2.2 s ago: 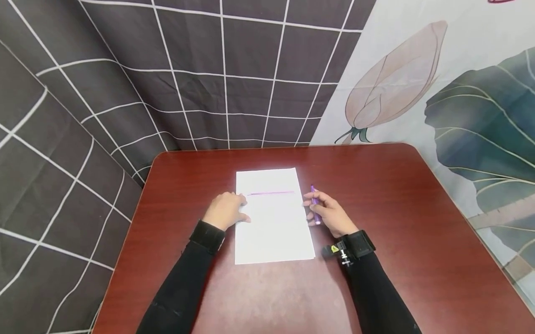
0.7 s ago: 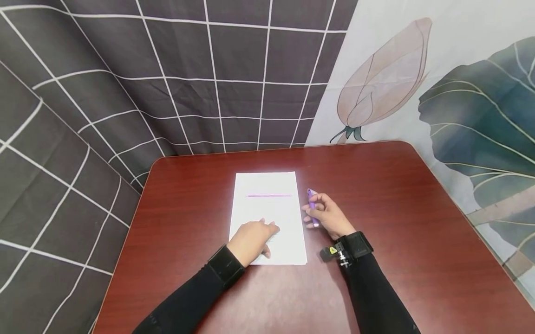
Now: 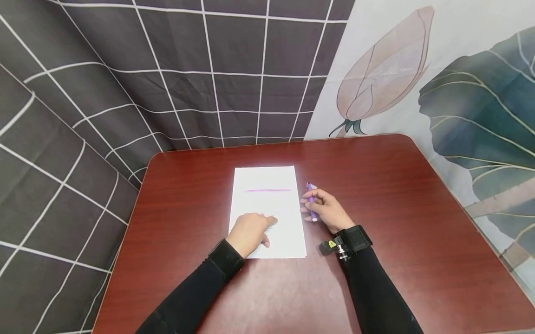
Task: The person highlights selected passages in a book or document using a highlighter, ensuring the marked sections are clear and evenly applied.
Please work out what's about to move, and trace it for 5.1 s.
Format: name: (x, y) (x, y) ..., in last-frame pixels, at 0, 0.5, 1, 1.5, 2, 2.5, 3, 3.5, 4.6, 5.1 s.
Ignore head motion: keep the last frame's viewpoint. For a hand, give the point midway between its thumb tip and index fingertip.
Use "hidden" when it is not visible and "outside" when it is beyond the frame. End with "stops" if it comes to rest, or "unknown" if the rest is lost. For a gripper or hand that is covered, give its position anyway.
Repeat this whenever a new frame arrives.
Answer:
stapled white paper document: (266, 211) (266, 209) (266, 211) (265, 206) (269, 209) (255, 207) (237, 208) (235, 213) (244, 207) (248, 207)
purple highlighter: (312, 201) (312, 201) (312, 201) (313, 202) (313, 202) (298, 201) (282, 207) stops
left hand: (276, 234) (301, 248) (295, 246) (289, 240) (266, 216) (194, 205) (159, 219) (159, 238) (199, 200) (232, 179)
right hand: (308, 202) (307, 202) (308, 202) (309, 202) (309, 201) (299, 198) (283, 206) stops

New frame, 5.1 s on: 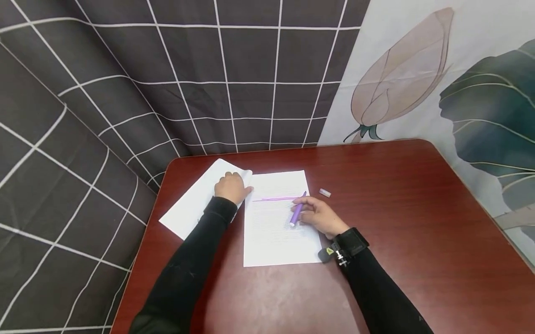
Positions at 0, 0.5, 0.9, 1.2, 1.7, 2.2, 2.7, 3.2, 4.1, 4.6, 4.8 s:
stapled white paper document: (261, 212) (265, 213) (273, 213) (278, 209) (277, 204) (271, 214) (269, 221) (277, 224) (277, 224) (277, 223) (275, 219)
purple highlighter: (298, 211) (298, 210) (299, 209) (304, 203) (319, 188) (309, 193) (309, 199) (314, 200) (312, 186) (282, 191) (280, 192)
left hand: (246, 184) (244, 183) (246, 175) (246, 167) (251, 164) (247, 168) (243, 191) (243, 191) (255, 217) (258, 216) (259, 214)
right hand: (300, 212) (300, 211) (302, 210) (303, 206) (317, 193) (304, 197) (305, 203) (312, 204) (306, 188) (277, 196) (275, 197)

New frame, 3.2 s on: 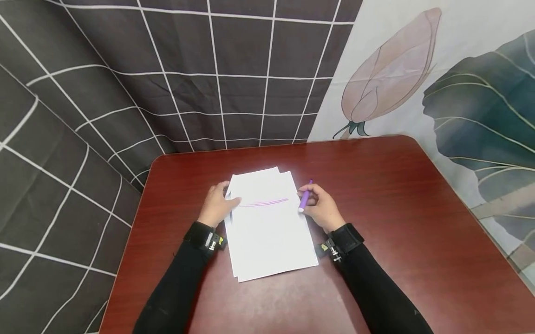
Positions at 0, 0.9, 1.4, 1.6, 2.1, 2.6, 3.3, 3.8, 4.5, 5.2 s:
purple highlighter: (306, 197) (305, 183) (275, 188) (272, 190) (268, 193) (268, 194) (268, 194) (269, 193) (275, 192) (282, 191)
left hand: (235, 189) (247, 215) (251, 215) stops
right hand: (304, 200) (299, 185) (269, 194) (268, 195) (264, 198) (263, 200) (263, 198) (265, 199) (269, 198) (277, 195)

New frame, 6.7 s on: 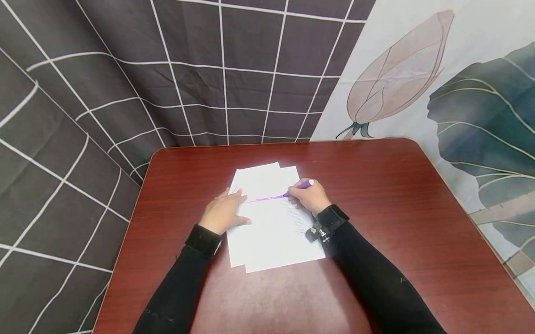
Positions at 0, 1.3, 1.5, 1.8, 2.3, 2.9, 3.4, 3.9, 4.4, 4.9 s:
purple highlighter: (298, 188) (304, 184) (286, 183) (262, 191) (258, 191) (258, 191) (261, 191) (267, 190) (271, 189) (276, 189)
right hand: (293, 193) (295, 185) (277, 187) (256, 196) (255, 198) (254, 198) (258, 197) (262, 196) (267, 196) (272, 195)

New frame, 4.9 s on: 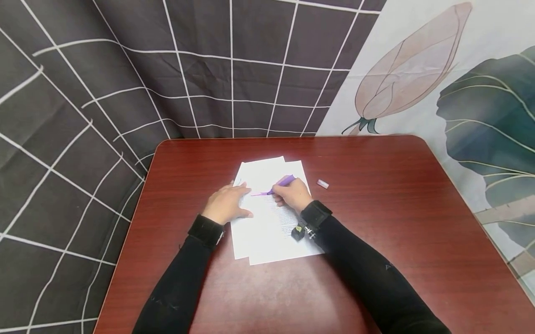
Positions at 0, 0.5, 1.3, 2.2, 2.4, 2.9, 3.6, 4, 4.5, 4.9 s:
purple highlighter: (282, 184) (284, 183) (287, 183) (292, 183) (294, 183) (296, 182) (299, 182) (303, 182) (305, 181) (307, 182)
right hand: (277, 190) (279, 190) (282, 190) (287, 190) (287, 189) (289, 188) (293, 188) (295, 188) (298, 187) (301, 186)

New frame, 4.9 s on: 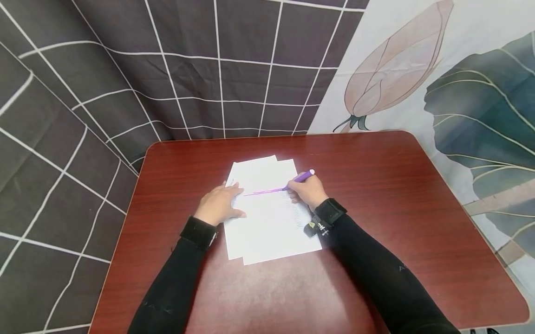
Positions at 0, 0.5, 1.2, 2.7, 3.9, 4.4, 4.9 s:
purple highlighter: (299, 180) (303, 180) (307, 179) (311, 179) (322, 184) stops
right hand: (293, 185) (296, 184) (301, 185) (304, 185) (313, 184) stops

